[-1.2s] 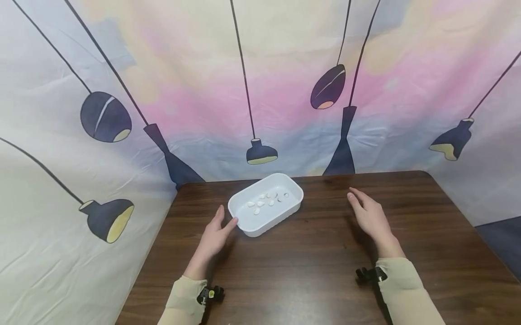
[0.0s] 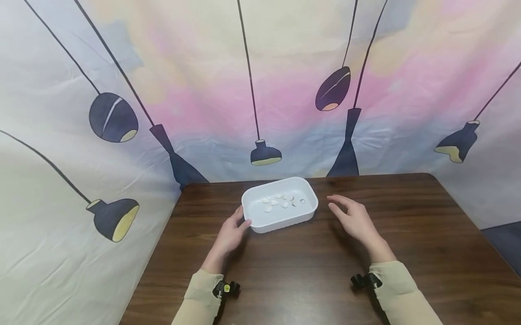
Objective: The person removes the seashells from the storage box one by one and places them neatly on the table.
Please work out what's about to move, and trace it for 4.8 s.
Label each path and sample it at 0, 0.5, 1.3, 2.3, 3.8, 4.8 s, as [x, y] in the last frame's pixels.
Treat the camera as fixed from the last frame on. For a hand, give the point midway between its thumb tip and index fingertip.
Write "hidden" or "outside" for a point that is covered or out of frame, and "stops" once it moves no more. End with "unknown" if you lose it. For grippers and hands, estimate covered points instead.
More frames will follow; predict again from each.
white plastic storage box: [280, 205] [287, 204] [290, 202] stops
left hand: [239, 213] [250, 208] stops
right hand: [323, 200] [302, 197] [294, 198] [292, 204] stops

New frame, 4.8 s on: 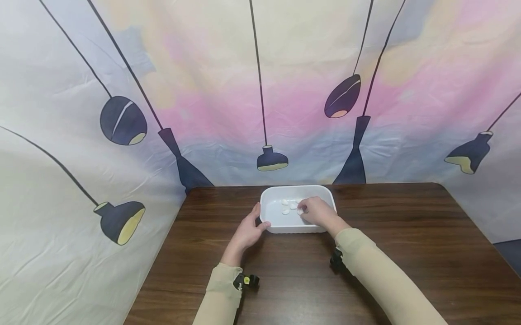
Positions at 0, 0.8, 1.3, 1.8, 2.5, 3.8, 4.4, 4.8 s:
small white seashell: [300, 211] [299, 212] [300, 208] [314, 202] [340, 207] [343, 223] stops
right hand: [295, 212] [293, 214] [293, 209] [307, 204] [334, 208] [337, 226] stops

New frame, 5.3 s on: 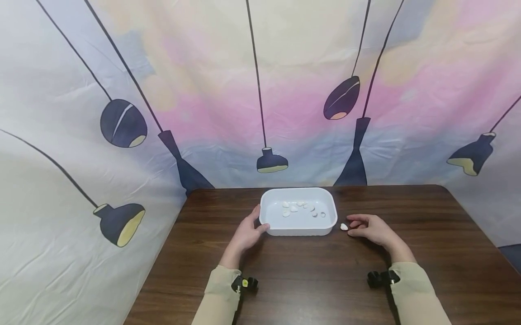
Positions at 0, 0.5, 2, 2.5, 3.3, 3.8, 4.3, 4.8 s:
right hand: [342, 227] [337, 210] [287, 209] [288, 211] [288, 214] stops

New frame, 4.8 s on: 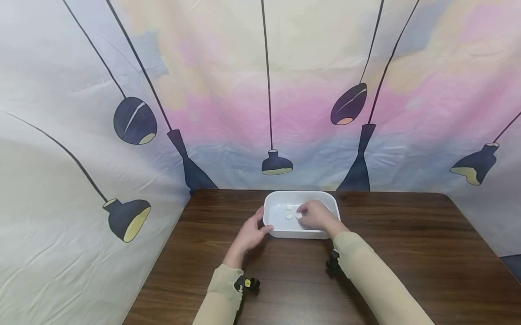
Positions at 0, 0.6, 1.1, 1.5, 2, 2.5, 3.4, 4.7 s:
small white seashell: [299, 216] [305, 210] [316, 205] [322, 204] [325, 206] [333, 209] [359, 229] [354, 230]
right hand: [293, 217] [300, 212] [310, 207] [316, 206] [320, 208] [328, 211] [353, 231] [349, 233]

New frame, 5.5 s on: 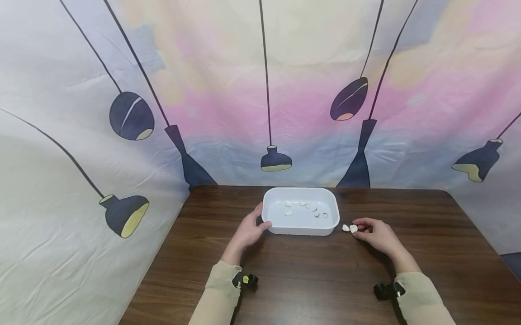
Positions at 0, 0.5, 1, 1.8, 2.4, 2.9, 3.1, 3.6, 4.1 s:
right hand: [348, 230] [348, 230] [348, 228] [352, 215] [315, 206] [291, 209] [286, 210] [284, 214] [282, 215]

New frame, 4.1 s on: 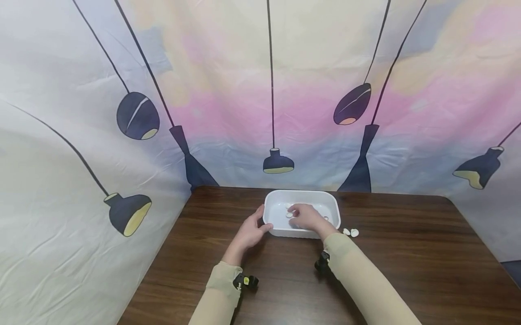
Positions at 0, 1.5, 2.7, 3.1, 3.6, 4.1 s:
small white seashell: [289, 215] [289, 215] [353, 216] [366, 229] [364, 235] [363, 234]
right hand: [283, 217] [281, 217] [346, 217] [359, 230] [357, 237] [356, 236]

